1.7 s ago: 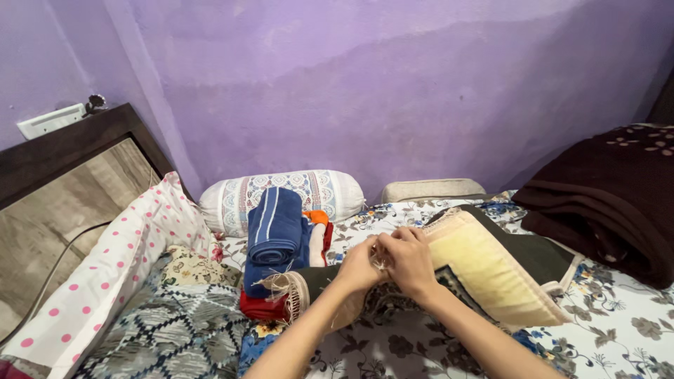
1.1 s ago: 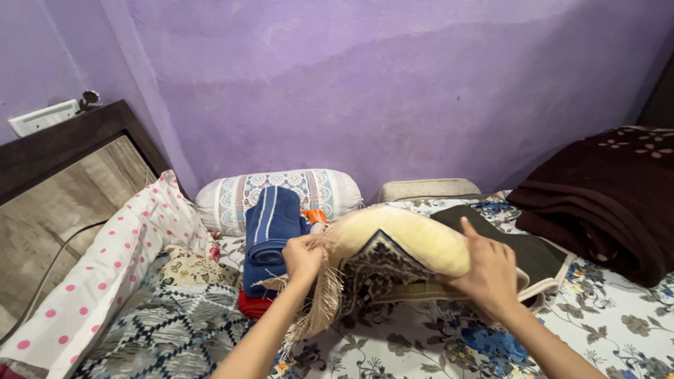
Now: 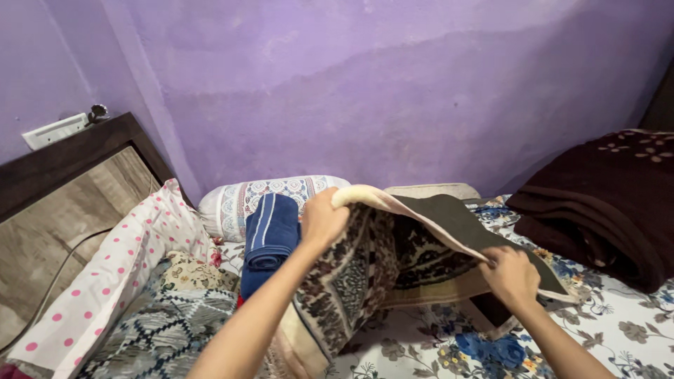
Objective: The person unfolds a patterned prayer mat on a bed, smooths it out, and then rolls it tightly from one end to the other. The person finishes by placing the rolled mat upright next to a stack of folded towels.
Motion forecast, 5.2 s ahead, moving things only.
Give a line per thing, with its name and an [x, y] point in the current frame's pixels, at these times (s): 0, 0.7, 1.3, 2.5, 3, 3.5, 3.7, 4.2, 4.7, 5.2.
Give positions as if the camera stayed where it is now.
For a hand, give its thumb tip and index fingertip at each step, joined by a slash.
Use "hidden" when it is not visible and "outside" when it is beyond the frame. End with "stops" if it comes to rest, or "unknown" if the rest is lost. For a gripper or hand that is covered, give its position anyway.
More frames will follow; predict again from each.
cream patterned prayer mat with dark backing: [405, 253] [411, 258] [421, 277] [411, 241] [413, 244] [446, 238] [450, 242] [455, 254] [447, 253] [451, 263]
left hand: [343, 207]/[345, 197] [325, 232]/[319, 216] [325, 249]/[314, 241] [387, 268]/[375, 236] [366, 260]/[372, 248] [445, 295]/[436, 275] [458, 294]/[447, 285] [364, 257]/[346, 247] [334, 247]/[325, 248] [335, 269]/[326, 254]
right hand: [481, 266]/[481, 252] [512, 227]/[514, 221] [537, 222]/[543, 217] [465, 315]/[464, 275] [485, 292]/[486, 280] [505, 205]/[490, 195] [515, 222]/[525, 201] [501, 241]/[520, 230] [523, 248]/[531, 232] [563, 319]/[591, 319]

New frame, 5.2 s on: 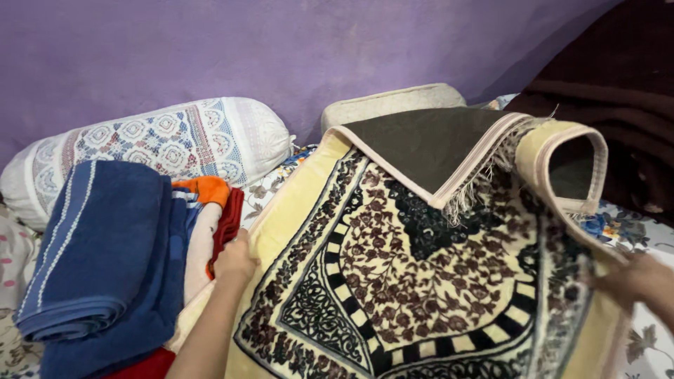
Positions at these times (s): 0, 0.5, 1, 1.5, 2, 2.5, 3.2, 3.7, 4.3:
cream patterned prayer mat with dark backing: [430, 226] [431, 229] [434, 233] [433, 234] [431, 247] [436, 252] [434, 250] [436, 233] [429, 235]
left hand: [260, 261]/[243, 241] [367, 253]/[353, 225] [432, 317]/[429, 274] [353, 315]/[335, 279] [274, 356]/[242, 339] [242, 367]/outside [274, 346]/[272, 321] [318, 275]/[277, 239] [308, 199]/[277, 188]
right hand: [581, 281]/[616, 274] [521, 278]/[535, 246] [457, 338]/[465, 292] [441, 371]/[458, 329] outside outside outside/[557, 359] [522, 320]/[519, 291] [520, 206]/[534, 209]

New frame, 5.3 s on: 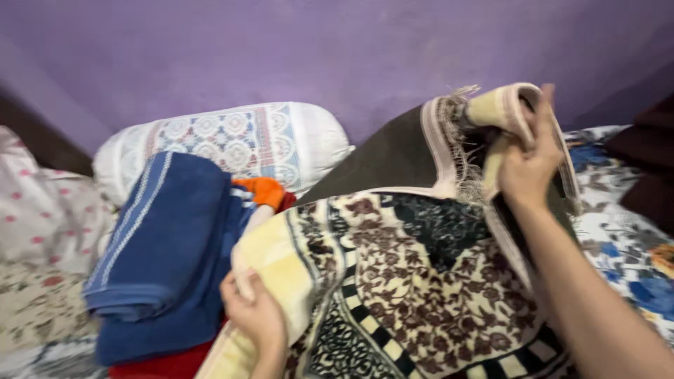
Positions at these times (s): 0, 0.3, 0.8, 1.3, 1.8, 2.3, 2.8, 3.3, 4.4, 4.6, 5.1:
cream patterned prayer mat with dark backing: [437, 232] [441, 242] [444, 242] [452, 274] [452, 280] [450, 272] [449, 250] [451, 276] [442, 293] [439, 290] [447, 263]
left hand: [251, 270]/[242, 269] [294, 277]/[275, 276] [304, 350]/[291, 330] outside [310, 358]/[267, 314] [421, 263]/[423, 229] [392, 221]/[397, 206] [293, 311]/[301, 297] [253, 329]/[253, 325] [301, 342]/[308, 346] [310, 168]/[319, 180]
right hand: [517, 137]/[550, 85] [526, 244]/[570, 192] [586, 370]/[670, 353] outside [478, 352]/[473, 319] [472, 286]/[487, 266] [474, 282]/[489, 266] [601, 247]/[566, 231] outside [656, 329]/[642, 339] [645, 169]/[624, 172]

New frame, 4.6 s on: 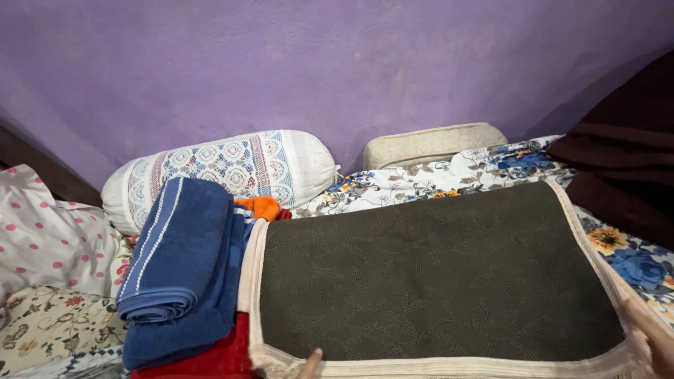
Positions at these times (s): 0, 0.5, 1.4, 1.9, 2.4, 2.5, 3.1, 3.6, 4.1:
cream patterned prayer mat with dark backing: [427, 284] [431, 256] [424, 247] [421, 251] [423, 257] [430, 259] [434, 275] stops
left hand: [303, 344]/[309, 348] [306, 179]/[314, 190] [380, 311]/[356, 270] outside outside outside outside outside outside
right hand: [609, 301]/[601, 313] [584, 166]/[570, 169] [525, 307]/[544, 277] outside outside outside outside outside outside

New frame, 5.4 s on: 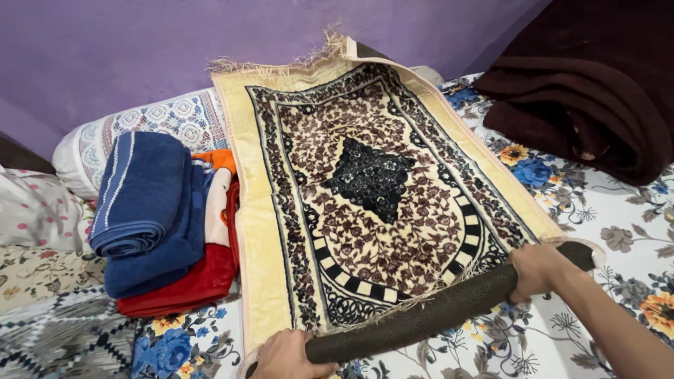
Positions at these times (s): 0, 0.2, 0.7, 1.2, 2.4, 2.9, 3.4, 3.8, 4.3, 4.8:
left hand: [325, 368]/[311, 355] [326, 365]/[301, 351] [310, 351]/[283, 349] [403, 341]/[379, 309] [407, 326]/[396, 275] [392, 323]/[389, 271] [394, 324]/[389, 272] [395, 324]/[389, 273] [390, 320]/[382, 281] [384, 316]/[387, 287]
right hand: [522, 300]/[520, 283] [521, 300]/[524, 280] [521, 300]/[522, 277] [520, 299]/[519, 275] [456, 288]/[435, 257] [487, 288]/[468, 249] [567, 274]/[554, 224] [473, 303]/[445, 250] [487, 291]/[460, 236] [466, 283]/[442, 257]

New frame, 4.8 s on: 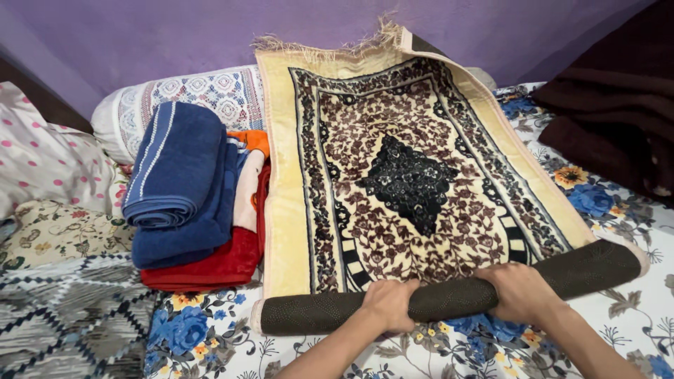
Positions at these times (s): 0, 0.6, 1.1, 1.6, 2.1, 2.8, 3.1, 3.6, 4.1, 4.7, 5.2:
cream patterned prayer mat with dark backing: [409, 189] [418, 214] stops
left hand: [406, 326]/[411, 296] [402, 361]/[413, 336] [402, 355]/[404, 344] [420, 362]/[428, 307] [412, 347]/[404, 294] [313, 349]/[307, 307] [321, 355]/[317, 289] [403, 342]/[399, 298] [405, 343]/[394, 304] [407, 343]/[394, 304] [402, 329]/[392, 300]
right hand: [500, 304]/[475, 273] [515, 341]/[499, 328] [450, 359]/[427, 297] [445, 350]/[432, 302] [445, 338]/[439, 287] [448, 337]/[446, 288] [442, 338]/[449, 283] [489, 338]/[467, 284] [541, 329]/[536, 271] [587, 316]/[576, 272] [495, 328]/[471, 265]

